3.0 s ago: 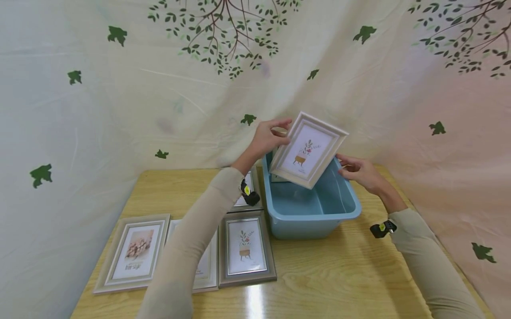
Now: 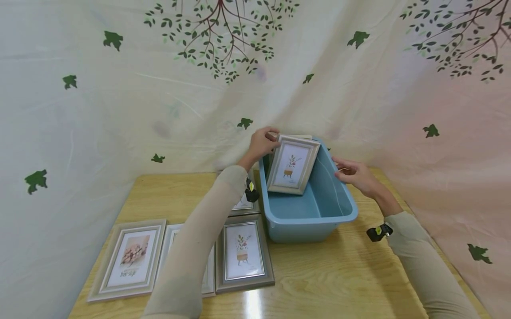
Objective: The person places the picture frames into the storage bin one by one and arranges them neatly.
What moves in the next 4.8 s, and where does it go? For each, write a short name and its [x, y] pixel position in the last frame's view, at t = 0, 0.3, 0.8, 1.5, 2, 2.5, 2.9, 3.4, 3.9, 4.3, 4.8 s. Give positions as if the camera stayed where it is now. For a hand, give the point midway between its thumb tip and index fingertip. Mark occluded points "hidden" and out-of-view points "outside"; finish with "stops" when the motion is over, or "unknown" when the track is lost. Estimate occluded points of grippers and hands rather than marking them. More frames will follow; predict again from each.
left hand: [280, 139] [277, 140] [274, 141] [273, 139] [270, 133] [248, 140] [231, 159] [218, 174] [219, 182] stops

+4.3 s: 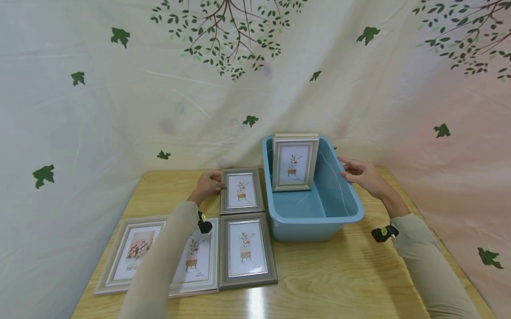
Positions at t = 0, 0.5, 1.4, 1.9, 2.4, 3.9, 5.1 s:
grey picture frame with vase print: [242, 191] [241, 191] [242, 188] [242, 188] [241, 187] [241, 178] [235, 177]
left hand: [224, 181] [225, 181] [226, 178] [226, 178] [224, 177] [223, 165] [216, 165]

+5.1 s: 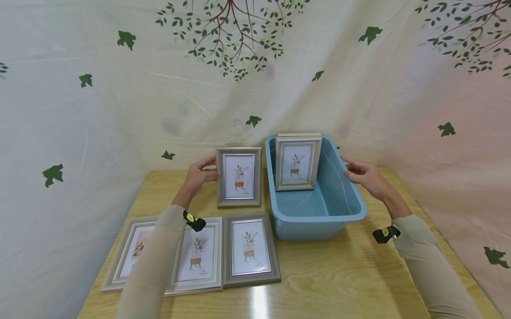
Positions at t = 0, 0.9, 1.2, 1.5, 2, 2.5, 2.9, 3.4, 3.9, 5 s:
grey picture frame with vase print: [239, 176] [237, 176] [235, 176] [233, 176] [229, 172] [226, 164] [232, 156] [241, 137] [257, 118] [308, 133]
left hand: [219, 166] [218, 165] [216, 165] [214, 165] [209, 163] [204, 153] [208, 143] [213, 124] [226, 108] [279, 120]

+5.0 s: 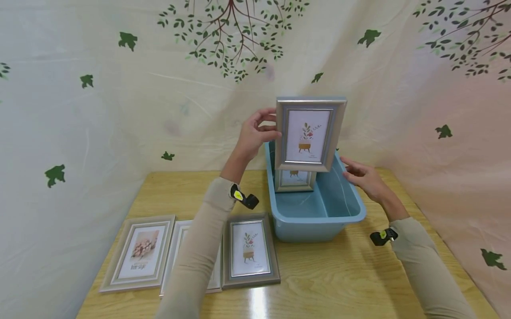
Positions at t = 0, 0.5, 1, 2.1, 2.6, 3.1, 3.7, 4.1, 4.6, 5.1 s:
grey picture frame with vase print: [308, 135] [307, 143] [306, 150] [302, 158] [302, 160] [302, 163] [303, 167] stops
left hand: [280, 122] [282, 130] [283, 136] [283, 146] [284, 149] [287, 152] [289, 155] [291, 157] [292, 156] [290, 149]

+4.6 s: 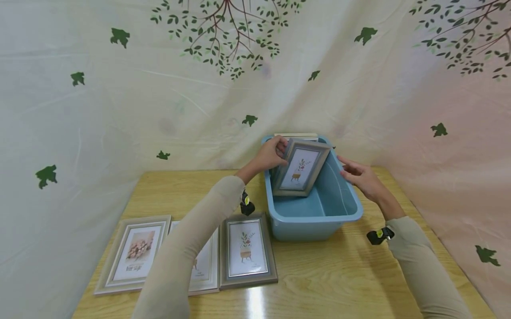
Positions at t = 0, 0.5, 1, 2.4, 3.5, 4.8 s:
left hand: [289, 154] [286, 147] [283, 149] [282, 148] [279, 145] [261, 148]

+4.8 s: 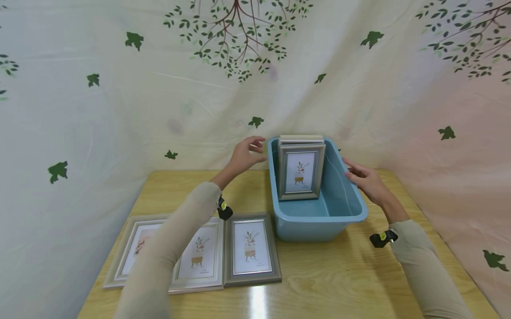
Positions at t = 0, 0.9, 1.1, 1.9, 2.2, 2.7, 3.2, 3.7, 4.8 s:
grey picture frame with vase print: [252, 247] [252, 247] [252, 247] [252, 247] [248, 245] [249, 244] [251, 243] [251, 241] [250, 235]
left hand: [267, 149] [242, 197] [239, 206] [239, 217] [239, 217] [240, 217] [243, 214] [243, 212] [237, 202]

